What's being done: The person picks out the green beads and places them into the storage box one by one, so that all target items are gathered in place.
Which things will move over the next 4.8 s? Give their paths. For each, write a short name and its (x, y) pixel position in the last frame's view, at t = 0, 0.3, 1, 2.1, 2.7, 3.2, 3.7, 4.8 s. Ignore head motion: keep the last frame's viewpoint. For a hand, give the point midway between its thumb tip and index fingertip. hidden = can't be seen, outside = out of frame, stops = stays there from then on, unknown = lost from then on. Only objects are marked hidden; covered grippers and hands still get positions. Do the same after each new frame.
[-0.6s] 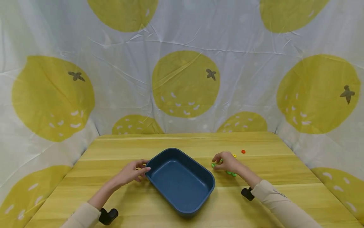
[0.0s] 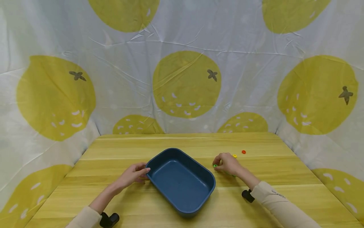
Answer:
green ring bead: (215, 166) (216, 155) (165, 161) (159, 176) stops
green ring bead: (224, 160) (224, 160) (224, 160) (224, 160) (224, 160) (224, 160) (223, 160) (166, 158)
right hand: (211, 167) (211, 157) (160, 162) (159, 162) (207, 144) (220, 160) (219, 162) (162, 159)

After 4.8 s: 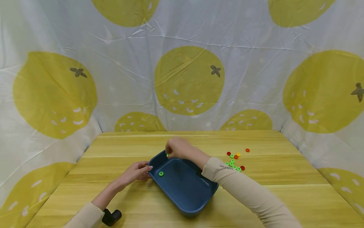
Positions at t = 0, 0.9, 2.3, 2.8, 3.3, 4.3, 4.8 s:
green ring bead: (168, 155) (163, 170) stops
green ring bead: (227, 163) (227, 163) (227, 163) (225, 163) (216, 144) (169, 162) (168, 168)
right hand: (164, 156) (159, 170) (221, 157) (222, 163) (211, 146) (164, 163) (163, 169)

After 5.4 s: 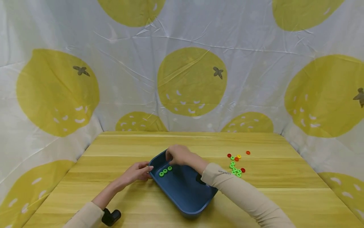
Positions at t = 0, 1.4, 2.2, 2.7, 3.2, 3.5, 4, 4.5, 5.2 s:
green ring bead: (233, 158) (233, 158) (234, 157) (203, 135) (170, 150) (172, 162) (174, 166) stops
right hand: (164, 163) (227, 154) (229, 155) (199, 137) (166, 151) (168, 163) (170, 166) (171, 149) (215, 144)

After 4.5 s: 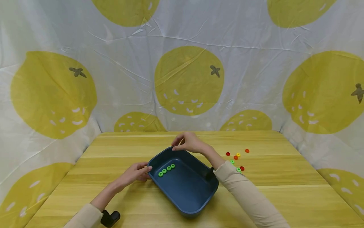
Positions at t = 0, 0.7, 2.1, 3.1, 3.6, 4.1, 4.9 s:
green ring bead: (232, 161) (232, 161) (233, 158) (172, 155) (164, 177) (165, 180) (166, 179)
right hand: (169, 149) (213, 143) (229, 158) (169, 157) (159, 178) (160, 179) (179, 146)

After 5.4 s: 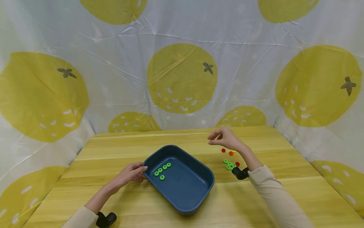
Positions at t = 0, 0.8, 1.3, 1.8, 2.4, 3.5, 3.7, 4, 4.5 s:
green ring bead: (226, 161) (225, 161) (225, 156) (213, 141) (178, 145) (166, 172) stops
right hand: (205, 143) (221, 162) (222, 158) (209, 144) (174, 148) (160, 174) (161, 170) (164, 157) (187, 143)

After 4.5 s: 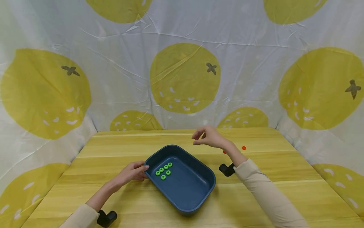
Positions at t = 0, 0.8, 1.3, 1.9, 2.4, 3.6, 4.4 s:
green ring bead: (232, 165) (232, 165) (231, 164) (221, 147) (186, 145) (173, 169) (174, 170)
right hand: (189, 143) (225, 162) (227, 166) (217, 149) (182, 147) (169, 170) (168, 157)

